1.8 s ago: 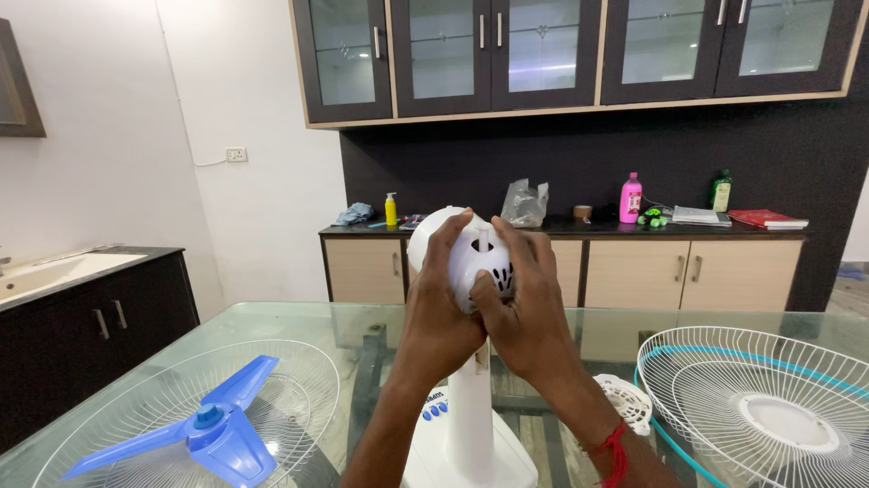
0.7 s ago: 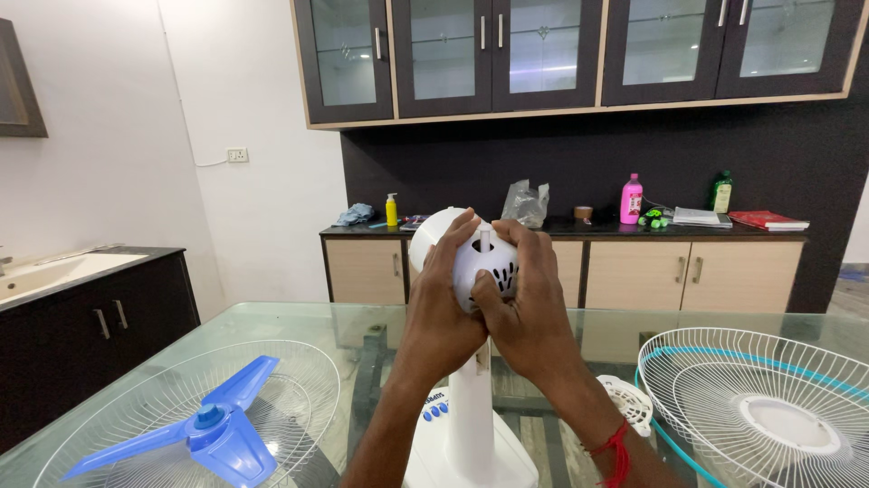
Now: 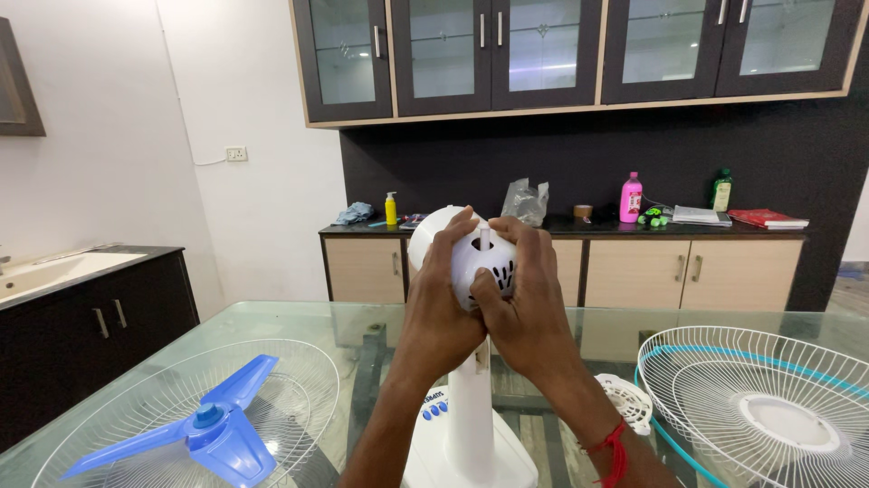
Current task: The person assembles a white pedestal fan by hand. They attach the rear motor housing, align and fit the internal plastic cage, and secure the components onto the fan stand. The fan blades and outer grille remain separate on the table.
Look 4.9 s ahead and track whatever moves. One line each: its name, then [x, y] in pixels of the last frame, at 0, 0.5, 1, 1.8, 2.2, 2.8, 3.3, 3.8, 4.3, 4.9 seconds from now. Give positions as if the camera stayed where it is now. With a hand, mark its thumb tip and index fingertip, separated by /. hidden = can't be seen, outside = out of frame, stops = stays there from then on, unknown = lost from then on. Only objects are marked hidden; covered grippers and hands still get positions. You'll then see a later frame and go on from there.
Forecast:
left hand: [497, 301]/[473, 216] [493, 301]/[465, 213] [489, 298]/[474, 222] [492, 297]/[473, 218] [486, 299]/[472, 226] [507, 312]/[474, 226] [515, 315]/[448, 237] [510, 324]/[446, 249] stops
right hand: [481, 278]/[498, 228] [477, 274]/[496, 228] [479, 275]/[500, 223] [480, 276]/[497, 226] [473, 273]/[497, 227] [479, 245]/[495, 228] [474, 226]/[488, 233] [471, 229]/[491, 228] [478, 207]/[487, 224] [473, 226]/[484, 227]

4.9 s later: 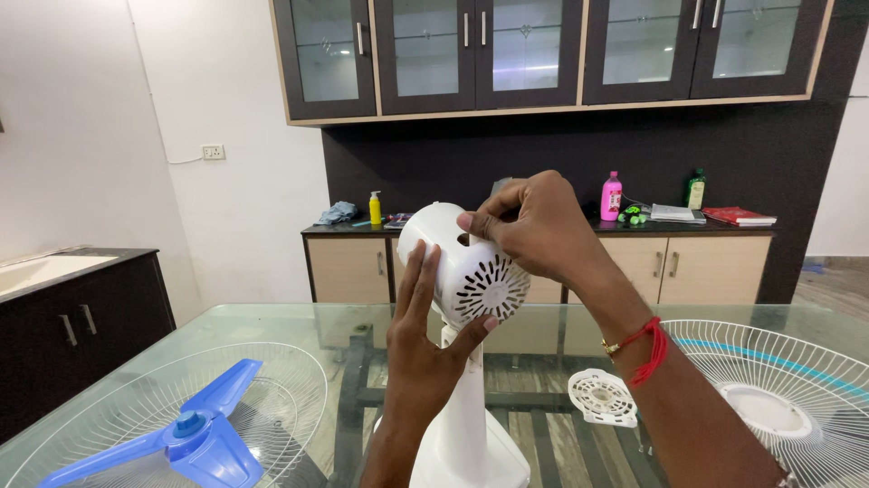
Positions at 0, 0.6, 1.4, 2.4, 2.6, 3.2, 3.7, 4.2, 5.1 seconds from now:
white vented rear motor housing: [462, 264] [462, 263] [465, 265] [462, 264] [463, 265] [474, 257] [487, 256] [493, 257] [471, 247]
left hand: [496, 322]/[432, 249] [496, 325]/[431, 250] [471, 344]/[403, 253] [442, 382]/[447, 332] [443, 381]/[452, 345] [468, 371]/[447, 347] [462, 364]/[439, 352] [468, 377]/[473, 342] [482, 376]/[450, 345]
right hand: [462, 224]/[472, 224] [457, 230]/[477, 230] [527, 243]/[530, 235] [437, 378]/[463, 339] [440, 380]/[466, 345] [478, 375]/[483, 316] [485, 371]/[486, 313] [460, 353]/[488, 345] [475, 347]/[469, 315]

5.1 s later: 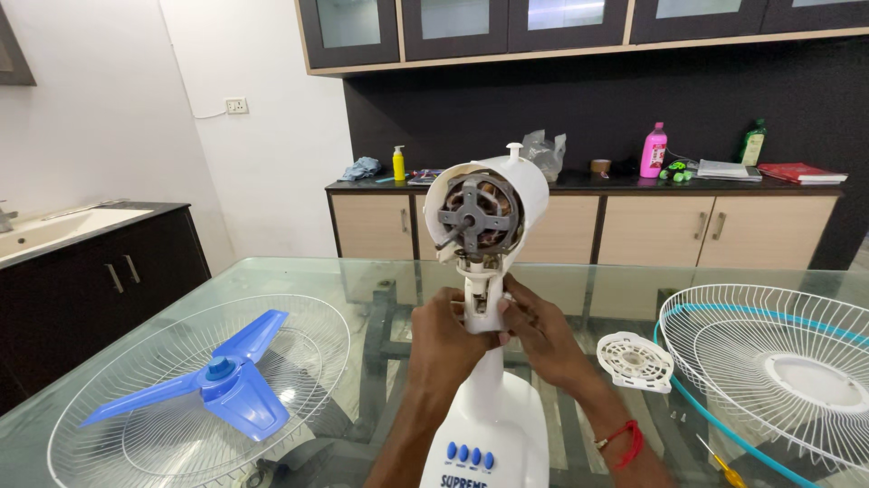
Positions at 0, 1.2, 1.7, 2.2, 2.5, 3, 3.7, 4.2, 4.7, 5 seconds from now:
white vented rear motor housing: [497, 198] [510, 208] [504, 211] [501, 210] [501, 209] [510, 212] stops
left hand: [506, 333]/[473, 301] [509, 340]/[487, 288] [505, 342]/[493, 300] [502, 347]/[493, 295] [506, 344]/[488, 283] [500, 307]/[438, 221] [480, 280]/[457, 248] [491, 282]/[466, 259] [483, 284]/[450, 249] [466, 294]/[445, 251]
right hand: [500, 303]/[493, 271] [506, 311]/[505, 288] [503, 313]/[511, 289] [501, 313]/[509, 293] [528, 291]/[531, 276] [515, 316]/[577, 211] [546, 275]/[564, 230] [551, 275]/[573, 232] [563, 268]/[575, 237] [596, 264]/[599, 253]

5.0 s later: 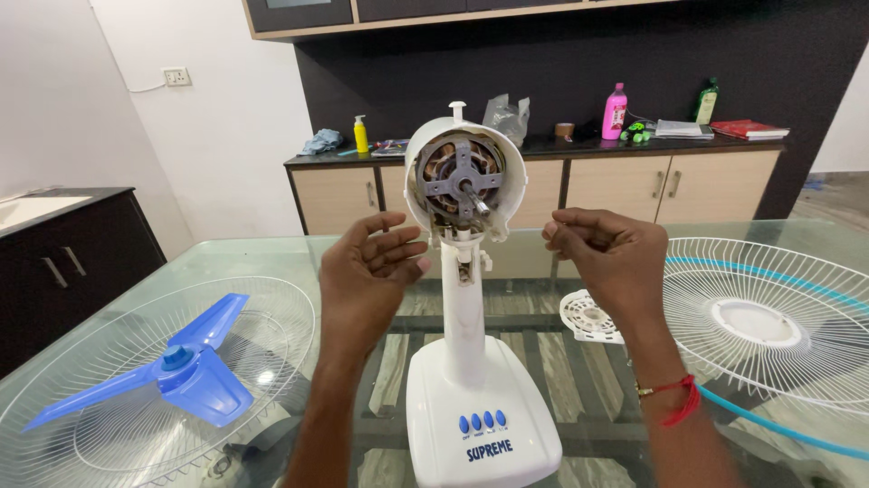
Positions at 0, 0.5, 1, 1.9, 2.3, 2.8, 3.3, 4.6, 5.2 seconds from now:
round white plastic motor cage: [592, 316] [592, 316] [594, 317] [589, 282] [593, 222] [640, 159] [612, 96] [451, 188] [440, 165]
left hand: [424, 262]/[401, 219] [423, 282]/[405, 256] [431, 287]/[415, 264] [445, 299]/[428, 283] [437, 273]/[424, 258] [405, 226]/[391, 215] [412, 220]/[396, 204] [425, 249]/[409, 213] [422, 229]/[401, 207]
right hand: [553, 225]/[556, 214] [589, 301]/[604, 284] [599, 345]/[593, 314] [591, 265]/[603, 257] [634, 227]/[632, 223] [659, 209]/[641, 198] [613, 206]/[599, 167] [512, 247]/[535, 186] [513, 230]/[531, 187]

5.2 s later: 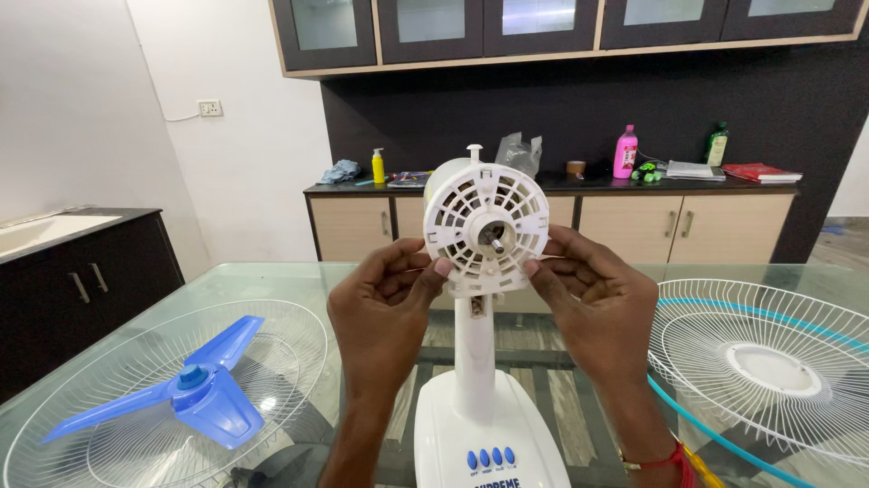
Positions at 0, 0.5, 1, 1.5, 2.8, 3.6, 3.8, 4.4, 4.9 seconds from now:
right hand: [532, 269]/[550, 228] [522, 274]/[543, 219] [527, 275]/[546, 226] [528, 277]/[549, 228] [533, 275]/[553, 231] [529, 276]/[551, 228] [537, 271]/[552, 231] [551, 252]/[555, 235] [544, 248]/[549, 233]

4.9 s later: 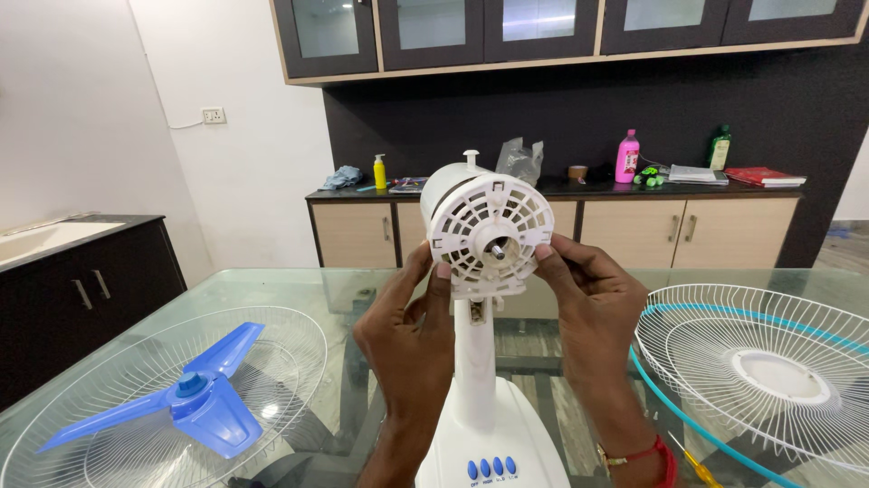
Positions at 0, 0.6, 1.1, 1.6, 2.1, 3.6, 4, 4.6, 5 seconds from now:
round white plastic motor cage: [492, 236] [481, 230] [482, 232] [478, 230] [476, 230] [469, 229] stops
left hand: [441, 266]/[428, 242] [433, 260]/[411, 237] [434, 261]/[424, 236] [430, 257]/[422, 237] [431, 248]/[426, 236] [421, 250]/[417, 251] stops
right hand: [543, 252]/[548, 237] [531, 246]/[536, 223] [532, 247]/[537, 229] [529, 248]/[535, 227] [526, 248]/[527, 227] [505, 278]/[520, 224] [499, 278]/[516, 225] [495, 286]/[505, 258] [495, 286]/[505, 259]

